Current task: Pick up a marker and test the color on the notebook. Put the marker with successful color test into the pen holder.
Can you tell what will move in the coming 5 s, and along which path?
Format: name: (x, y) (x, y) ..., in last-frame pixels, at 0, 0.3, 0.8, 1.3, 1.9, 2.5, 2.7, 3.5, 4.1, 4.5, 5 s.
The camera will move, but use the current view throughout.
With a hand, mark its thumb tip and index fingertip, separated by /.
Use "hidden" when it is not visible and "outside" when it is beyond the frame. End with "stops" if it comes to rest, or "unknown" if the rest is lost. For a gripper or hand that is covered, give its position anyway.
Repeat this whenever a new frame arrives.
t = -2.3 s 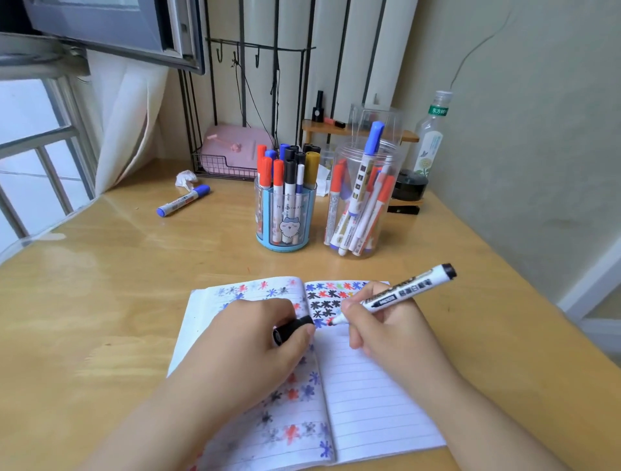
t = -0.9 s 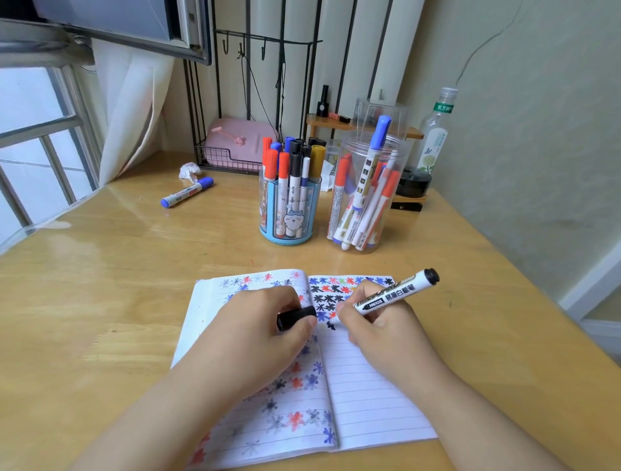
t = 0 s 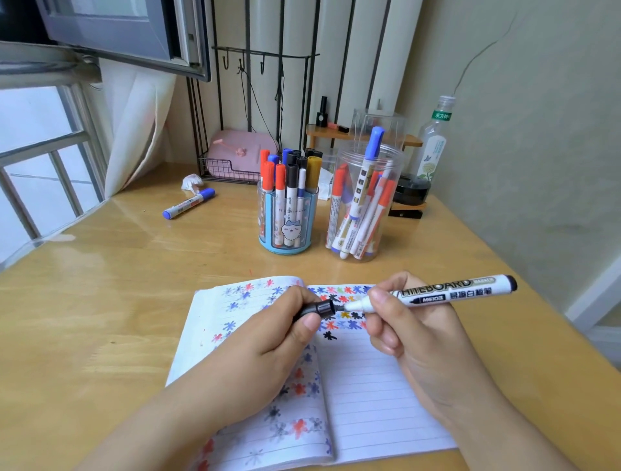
black whiteboard marker: (432, 294) (414, 303) (398, 316) (340, 277) (437, 107) (369, 189) (373, 194) stops
blue marker with white and gold barrel: (188, 204) (188, 204) (188, 204) (188, 204) (188, 204) (188, 204) (188, 204) (184, 204) (248, 231) (309, 256) (321, 296)
black marker cap: (317, 310) (325, 316) (329, 323) (288, 289) (485, 73) (383, 148) (395, 149) stops
blue marker cap: (207, 194) (207, 194) (207, 194) (207, 194) (207, 194) (207, 194) (207, 194) (199, 190) (209, 249) (278, 220) (286, 262)
left hand: (319, 315)/(321, 329) (327, 320)/(333, 323) (335, 331)/(323, 339) (291, 282)/(295, 297) (325, 315)/(333, 289) (310, 303)/(312, 282) (284, 262)/(283, 249) (137, 247)/(137, 233) (137, 238)/(136, 225) (302, 245)/(314, 267) (326, 292)/(328, 291)
right hand: (369, 297)/(374, 302) (350, 309)/(358, 312) (361, 335)/(350, 320) (336, 304)/(343, 303) (446, 96)/(436, 105) (390, 145)/(391, 141) (313, 191)/(307, 192) (175, 211)/(172, 212) (269, 225)/(262, 216) (316, 288)/(336, 291) (316, 314)/(305, 288)

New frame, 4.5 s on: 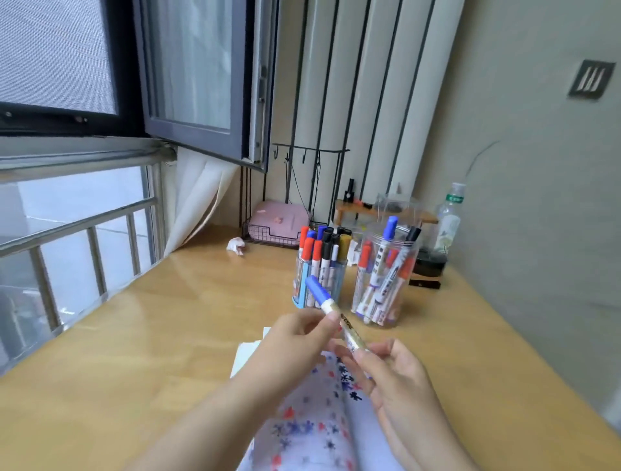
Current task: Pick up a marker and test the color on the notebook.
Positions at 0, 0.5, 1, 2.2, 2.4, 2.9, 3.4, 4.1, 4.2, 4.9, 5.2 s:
blue marker with white and gold barrel: (343, 322) (354, 357) (361, 382) (371, 400) (370, 404) (412, 394) (424, 354) (407, 379) (406, 379) (410, 378) (414, 377)
blue marker cap: (317, 289) (325, 326) (340, 372) (361, 394) (364, 400) (346, 374) (336, 377) stops
left hand: (339, 313)/(347, 332) (357, 355)/(358, 354) (347, 361)/(338, 375) (356, 386)/(347, 406) (364, 392)/(351, 411) (348, 359)/(327, 384) (351, 368)/(345, 364) (346, 367)/(336, 367) stops
right hand: (348, 350)/(364, 354) (348, 373)/(341, 350) (349, 380)/(340, 357) (346, 398)/(362, 399) (351, 398)/(363, 400) (398, 392)/(385, 339) (407, 374)/(390, 352) (376, 374)/(390, 388) (376, 378)/(391, 389) (376, 379)/(395, 391) (383, 382)/(403, 392)

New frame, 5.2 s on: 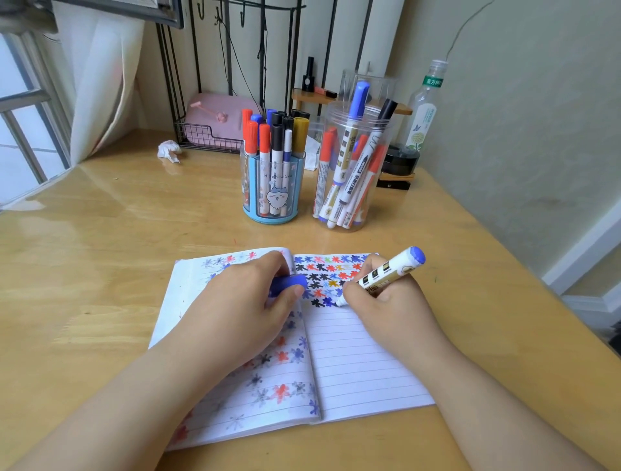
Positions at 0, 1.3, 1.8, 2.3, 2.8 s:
blue marker with white and gold barrel: (384, 275) (415, 283) (376, 257) (415, 179) (377, 105)
blue marker cap: (288, 285) (346, 297) (324, 276) (434, 158) (397, 65)
left hand: (303, 270)/(292, 270) (366, 310)/(338, 322) (348, 269)/(329, 294) (316, 249)/(313, 236) (304, 266)/(303, 257)
right hand: (348, 284)/(371, 292) (396, 275)/(405, 295) (354, 265)/(363, 296) (401, 177)/(406, 185) (380, 82)/(384, 110)

